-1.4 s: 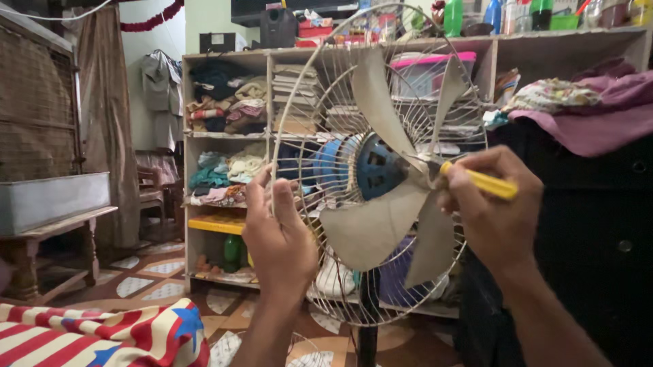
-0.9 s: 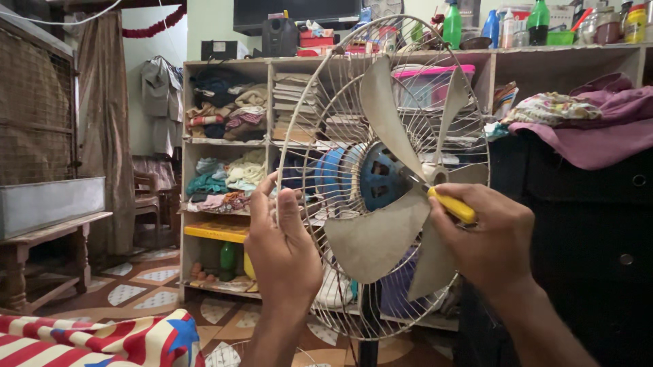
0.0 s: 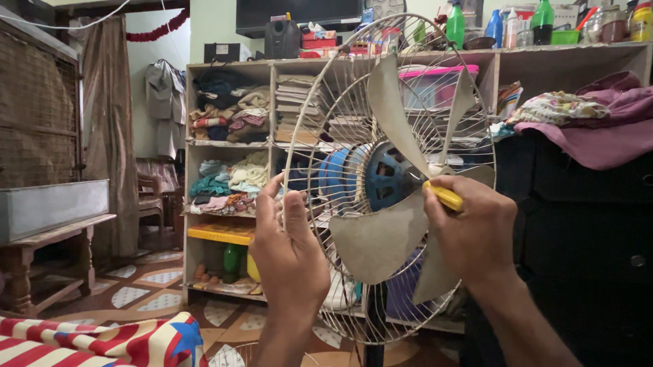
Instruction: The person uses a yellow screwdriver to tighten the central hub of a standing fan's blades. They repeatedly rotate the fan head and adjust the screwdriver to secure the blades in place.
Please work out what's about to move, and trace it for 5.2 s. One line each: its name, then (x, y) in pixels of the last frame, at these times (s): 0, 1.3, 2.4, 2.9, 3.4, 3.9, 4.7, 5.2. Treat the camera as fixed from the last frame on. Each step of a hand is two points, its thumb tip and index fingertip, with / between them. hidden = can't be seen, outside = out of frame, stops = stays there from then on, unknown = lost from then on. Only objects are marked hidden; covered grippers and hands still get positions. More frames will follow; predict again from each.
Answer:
yellow-handled screwdriver: (437, 192) (433, 179) (432, 191) (430, 191) (432, 190) (431, 182) (510, 175) (483, 189)
standing fan with metal blades: (396, 179) (395, 176) (399, 174) (397, 175) (396, 175) (392, 174) (388, 182) (377, 187)
left hand: (295, 190)/(283, 177) (297, 186)/(287, 175) (296, 190)/(285, 176) (295, 192)/(283, 178) (296, 188)/(283, 171) (298, 191)/(283, 175) (255, 194)/(255, 177) (218, 189)/(195, 189)
right hand: (428, 191)/(435, 178) (433, 175)/(454, 186) (427, 191)/(447, 202) (429, 191)/(447, 202) (425, 187)/(444, 196) (437, 192)/(439, 178) (518, 184)/(516, 168) (491, 195)/(491, 189)

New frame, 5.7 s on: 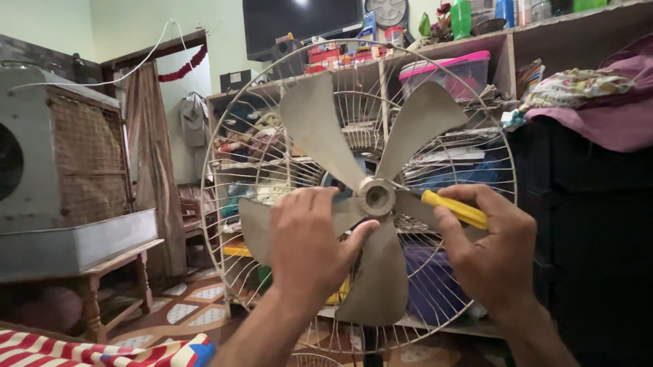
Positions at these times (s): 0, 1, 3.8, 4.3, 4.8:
yellow-handled screwdriver: (437, 202) (434, 193) hidden hidden (387, 77)
standing fan with metal blades: (369, 198) (365, 196) hidden hidden (361, 212)
left hand: (376, 221)/(336, 189) (376, 219)/(345, 210) unknown

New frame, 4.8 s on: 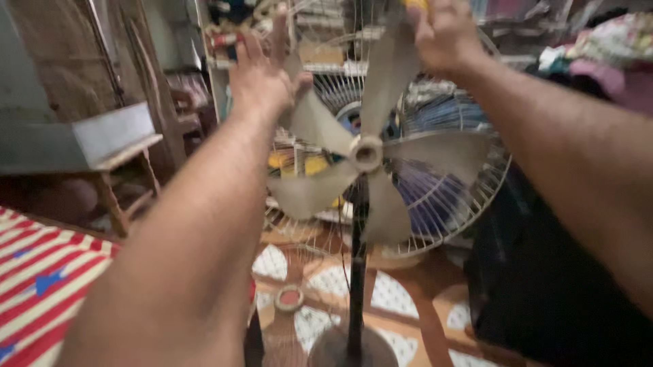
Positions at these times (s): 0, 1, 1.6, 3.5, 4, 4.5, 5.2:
yellow-handled screwdriver: (413, 4) (396, 8) (407, 18) hidden (418, 40) (396, 44) (448, 6)
standing fan with metal blades: (366, 155) (362, 152) (378, 165) (358, 165) (367, 169) (366, 177) (368, 163)
left hand: (307, 88)/(275, 13) (309, 87)/(273, 14) (323, 103)/(298, 15) (370, 101)/(344, 35) (368, 112)/(349, 18) (383, 114)/(351, 10) (381, 128)/(346, 114)
right hand: (417, 12)/outside (403, 22)/(414, 20) (415, 30)/(424, 23) (412, 51)/(414, 58) (406, 40)/(412, 31) (407, 47)/(411, 44) (458, 29)/(454, 30)

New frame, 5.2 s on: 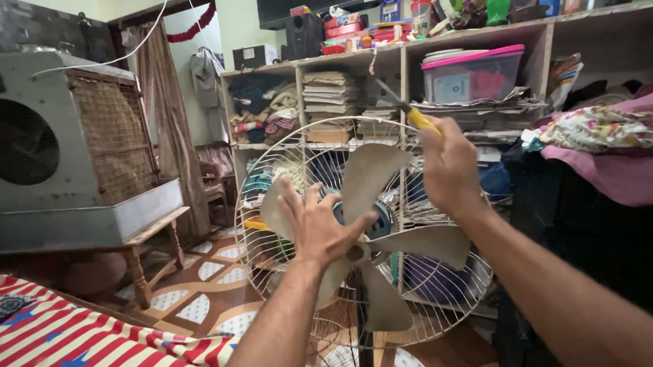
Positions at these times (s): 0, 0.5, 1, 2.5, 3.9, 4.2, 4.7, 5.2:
yellow-handled screwdriver: (413, 115) (428, 204) (440, 260) (402, 271) (330, 230) hidden hidden hidden
standing fan with metal blades: (359, 245) (366, 246) (369, 244) (340, 240) (359, 235) (360, 234) (359, 229) (360, 228)
left hand: (368, 213)/(339, 198) (373, 223)/(345, 196) (381, 232)/(354, 221) (311, 218)/(310, 220) (340, 232)/(325, 230) (356, 253)/(342, 253) (343, 240)/(327, 246) (338, 249)/(333, 252)
right hand: (423, 134)/(422, 132) (439, 213)/(436, 220) (440, 266)/(431, 270) (414, 281)/(418, 270) (456, 222)/(455, 194) (459, 225)/(458, 196) stops

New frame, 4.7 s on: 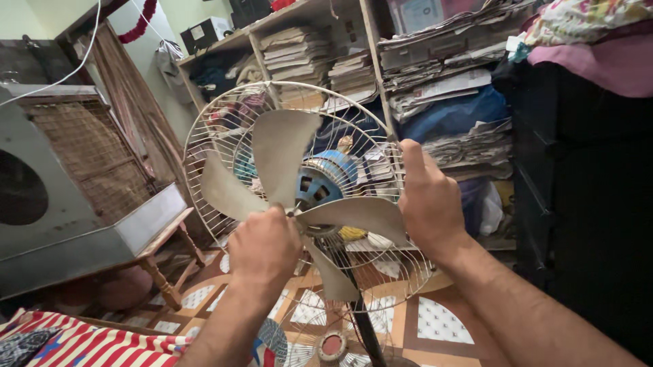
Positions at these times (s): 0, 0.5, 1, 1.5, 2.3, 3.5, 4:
standing fan with metal blades: (306, 202) (308, 200) (309, 202) (311, 206) (304, 208) (303, 213) (296, 220)
left hand: (294, 217)/(281, 227) (295, 227)/(291, 231) (296, 216)/(286, 224) (292, 220)/(291, 222) (297, 214)/(291, 214) (303, 222)/(299, 233) (273, 222)/(275, 236)
right hand: (412, 178)/(403, 144) (411, 178)/(403, 145) (411, 181)/(403, 146) (409, 182)/(402, 147) (406, 177)/(401, 156) (406, 182)/(401, 155) (344, 182)/(332, 139)

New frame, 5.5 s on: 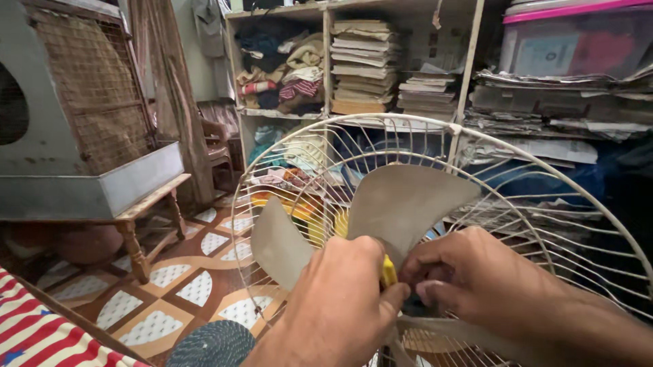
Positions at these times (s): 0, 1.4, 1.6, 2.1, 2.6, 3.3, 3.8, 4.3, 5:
yellow-handled screwdriver: (388, 271) hidden hidden (388, 293) (369, 286) (374, 294) (378, 297) (441, 283) (413, 223)
standing fan with metal blades: (413, 275) (400, 300) (402, 296) (404, 292) (403, 282) (402, 284) (399, 284) (396, 283) (392, 290)
left hand: (404, 290)/(384, 278) (400, 312)/(383, 300) (389, 306)/(380, 298) (409, 305)/(378, 294) (394, 299)/(362, 287) (397, 302)/(365, 293) (395, 304)/(363, 297) (454, 304)/(431, 275) (433, 232)/(402, 205)
right hand: (428, 296)/(415, 288) (402, 330)/(401, 299) (410, 322)/(404, 288) (404, 306)/(405, 280) (397, 285)/(394, 268) (389, 281)/(394, 270) (392, 281)/(392, 272) (389, 281)/(401, 269) (390, 283)/(398, 268)

